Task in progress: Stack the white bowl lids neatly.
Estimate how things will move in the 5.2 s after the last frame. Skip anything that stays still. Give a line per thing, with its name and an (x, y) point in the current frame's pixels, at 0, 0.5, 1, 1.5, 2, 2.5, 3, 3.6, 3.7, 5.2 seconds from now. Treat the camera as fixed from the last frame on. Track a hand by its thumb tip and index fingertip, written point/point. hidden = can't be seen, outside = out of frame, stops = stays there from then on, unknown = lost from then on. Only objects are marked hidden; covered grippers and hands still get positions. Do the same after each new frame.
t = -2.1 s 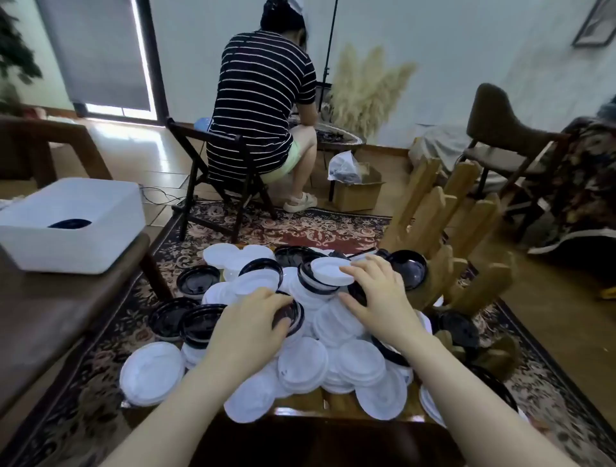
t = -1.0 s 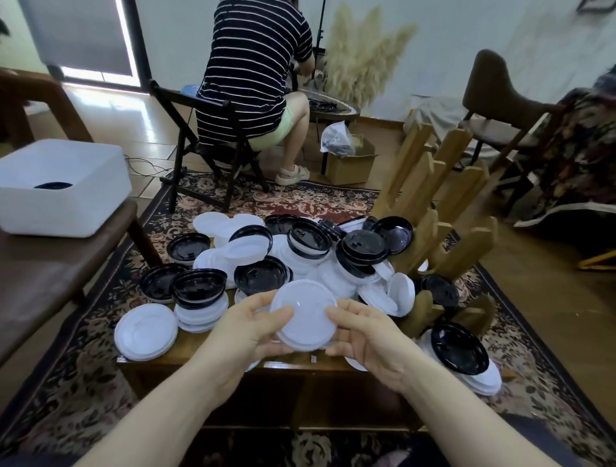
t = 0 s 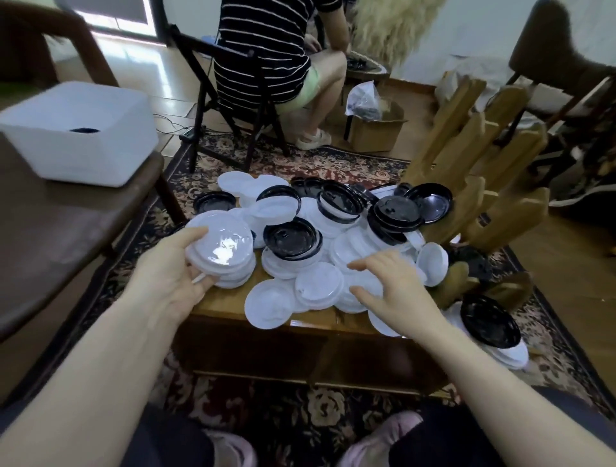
white plastic lid: (220, 242) (243, 266) (273, 268) (319, 269) (327, 272) (334, 279) (298, 234) (197, 188) (202, 185) (295, 216)
white plastic lid: (319, 282) (317, 282) (343, 273) (337, 258) (335, 264) (341, 273) (302, 227) (197, 179) (202, 176) (305, 208)
white plastic lid: (273, 209) (273, 209) (273, 209) (273, 209) (273, 209) (273, 209) (273, 209) (272, 210) (271, 213) (319, 206)
left hand: (211, 228)/(210, 228) (238, 250)/(232, 255) (266, 253)/(265, 254) (303, 249)/(326, 246) (324, 252)/(330, 256) (323, 256)/(332, 267) (292, 209)/(300, 215) (180, 170)/(186, 170) (186, 168)/(193, 168) (289, 194)/(300, 200)
right hand: (351, 288)/(349, 268) (311, 297)/(326, 245) (338, 290)/(352, 245) (335, 285)/(350, 236) (323, 291)/(349, 235) (322, 301)/(345, 247) (283, 250)/(307, 197) (279, 223)/(276, 220) (282, 214)/(277, 216) (326, 199)/(331, 197)

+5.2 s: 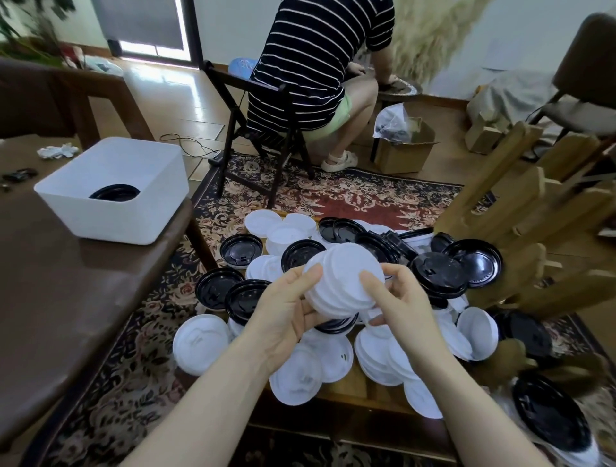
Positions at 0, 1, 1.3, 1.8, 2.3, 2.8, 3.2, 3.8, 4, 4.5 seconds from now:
white plastic lid: (353, 274) (336, 320) (348, 353) (306, 311) (333, 315) (345, 306) (307, 284) (259, 262) (244, 251) (217, 225)
left hand: (321, 267)/(332, 268) (328, 310)/(331, 310) (336, 338)/(343, 332) (297, 299)/(302, 300) (322, 301)/(323, 300) (336, 292)/(336, 295) (298, 270)/(297, 266) (250, 251)/(247, 253) (237, 240)/(234, 241) (205, 215)/(205, 215)
right hand: (362, 273)/(367, 268) (305, 353)/(340, 280) (316, 389)/(353, 314) (420, 393)/(427, 345) (507, 352)/(513, 320) (492, 328)/(491, 307) (443, 313)/(440, 303) (369, 269)/(373, 253) (345, 233)/(345, 219) (269, 238)/(279, 229)

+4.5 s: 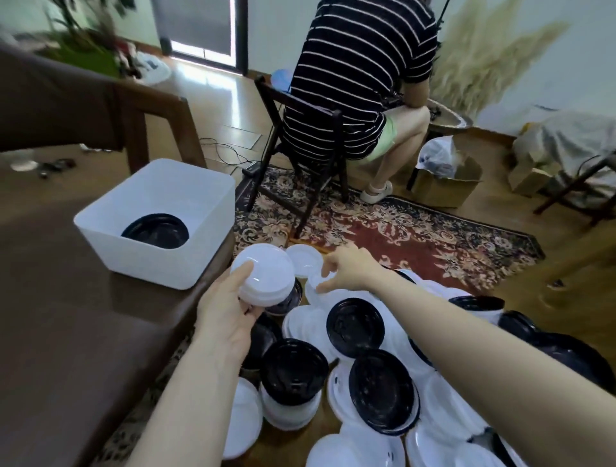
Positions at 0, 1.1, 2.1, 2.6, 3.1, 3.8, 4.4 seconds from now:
white plastic lid: (324, 286) (346, 254) (344, 281) (260, 256) (259, 252) hidden hidden
white plastic lid: (303, 260) (303, 260) (303, 260) (303, 260) (301, 259) (327, 253) (351, 276)
left hand: (254, 263)/(251, 258) (316, 258)/(321, 251) (329, 271)/(337, 265) (253, 247)/(247, 241) (252, 246)/(247, 237) (299, 247)/(297, 244) (326, 260)/(330, 245)
right hand: (314, 287)/(324, 275) (355, 289)/(368, 238) (324, 305)/(349, 257) (319, 253)/(315, 243) (305, 264)/(303, 267) (341, 279)/(344, 249) (333, 290)/(352, 231)

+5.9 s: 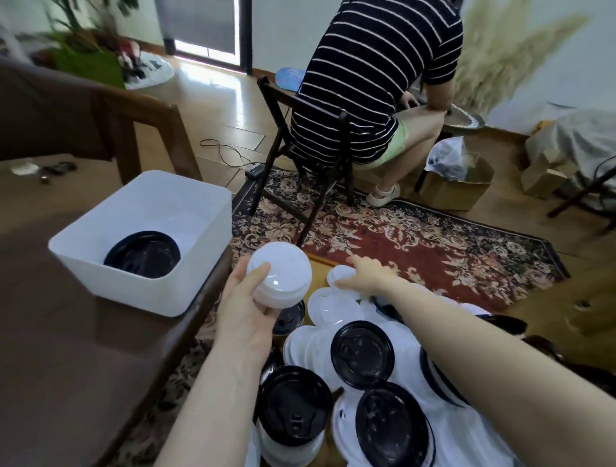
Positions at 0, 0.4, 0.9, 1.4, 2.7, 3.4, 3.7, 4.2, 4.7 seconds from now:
white plastic lid: (280, 271) (294, 266) hidden hidden hidden hidden hidden hidden hidden
white plastic lid: (343, 277) (343, 276) (328, 271) (329, 295) (287, 263) (293, 266) (287, 271) hidden hidden
white plastic lid: (340, 312) (340, 312) (340, 312) (340, 312) (340, 312) (340, 312) (341, 292) (330, 274) (330, 281)
left hand: (271, 266)/(260, 252) (284, 261)/(273, 246) (302, 264)/(292, 245) (302, 270)/(303, 253) (277, 256)/(256, 231) (278, 256)/(265, 235) (275, 258)/(263, 239) (300, 263)/(295, 241) (304, 259)/(308, 245)
right hand: (335, 281)/(350, 260) (330, 273)/(357, 260) (316, 247)/(315, 231) (329, 283)/(331, 237) (350, 255)/(346, 240) (319, 317)/(337, 288) (328, 290)/(345, 265) (322, 259)/(321, 227) (316, 312)/(327, 234)

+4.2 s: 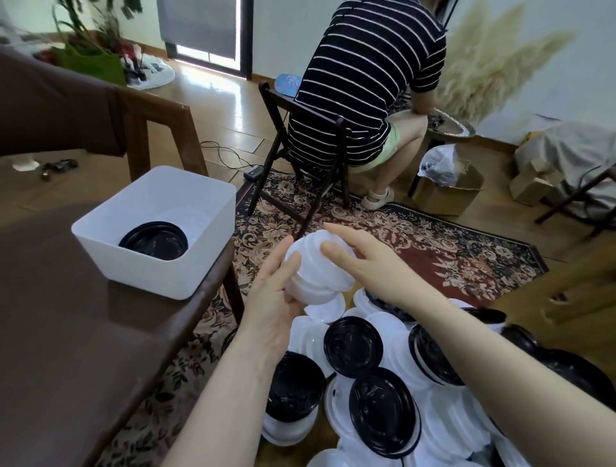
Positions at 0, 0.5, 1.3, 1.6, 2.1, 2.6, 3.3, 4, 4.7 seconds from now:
white plastic lid: (326, 259) (326, 267) (289, 249) (290, 248) (298, 253) hidden hidden hidden hidden
white plastic lid: (325, 306) (325, 306) (325, 306) (325, 306) (340, 264) (327, 255) (324, 273) (358, 271) (345, 251)
left hand: (299, 252)/(295, 232) (303, 247)/(306, 236) (281, 243)/(262, 222) (280, 243)/(266, 227) (292, 250)/(277, 230) (303, 250)/(300, 234) (320, 262)/(313, 239) (337, 272)/(325, 244) (312, 253)/(303, 227)
right hand: (319, 245)/(319, 220) (313, 295)/(324, 227) (336, 275)/(332, 247) (341, 285)/(331, 271) (362, 255)/(359, 256) (337, 279)/(342, 266) (305, 288)/(337, 260) (338, 304)/(345, 259) (433, 245)/(430, 224)

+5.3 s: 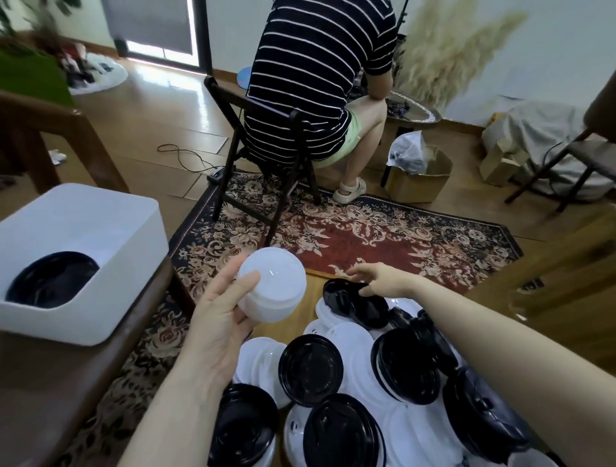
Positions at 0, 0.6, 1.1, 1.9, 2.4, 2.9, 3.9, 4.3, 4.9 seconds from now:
white plastic lid: (272, 279) (255, 281) (252, 281) (275, 285) (277, 289) (298, 294) hidden hidden hidden
black plastic lids: (355, 302) (327, 272) (287, 298) hidden hidden hidden hidden hidden hidden
white plastic lid: (408, 308) (408, 308) (408, 308) (404, 302) (393, 282) (360, 239) (312, 322) (297, 296) (286, 284)
left hand: (259, 274)/(252, 252) (246, 273)/(238, 254) (245, 273)/(238, 256) (263, 278)/(254, 255) (264, 283)/(255, 259) (285, 286)/(279, 264) (320, 312)/(301, 277) (289, 294)/(279, 263) (279, 284)/(269, 256)
right hand: (363, 293)/(348, 273) (340, 263)/(336, 258) (357, 269)/(350, 260) (414, 299)/(400, 294) (403, 263)/(400, 263) (374, 252)/(374, 238) (322, 350)/(310, 313) (357, 293)/(351, 257) (386, 302)/(388, 293)

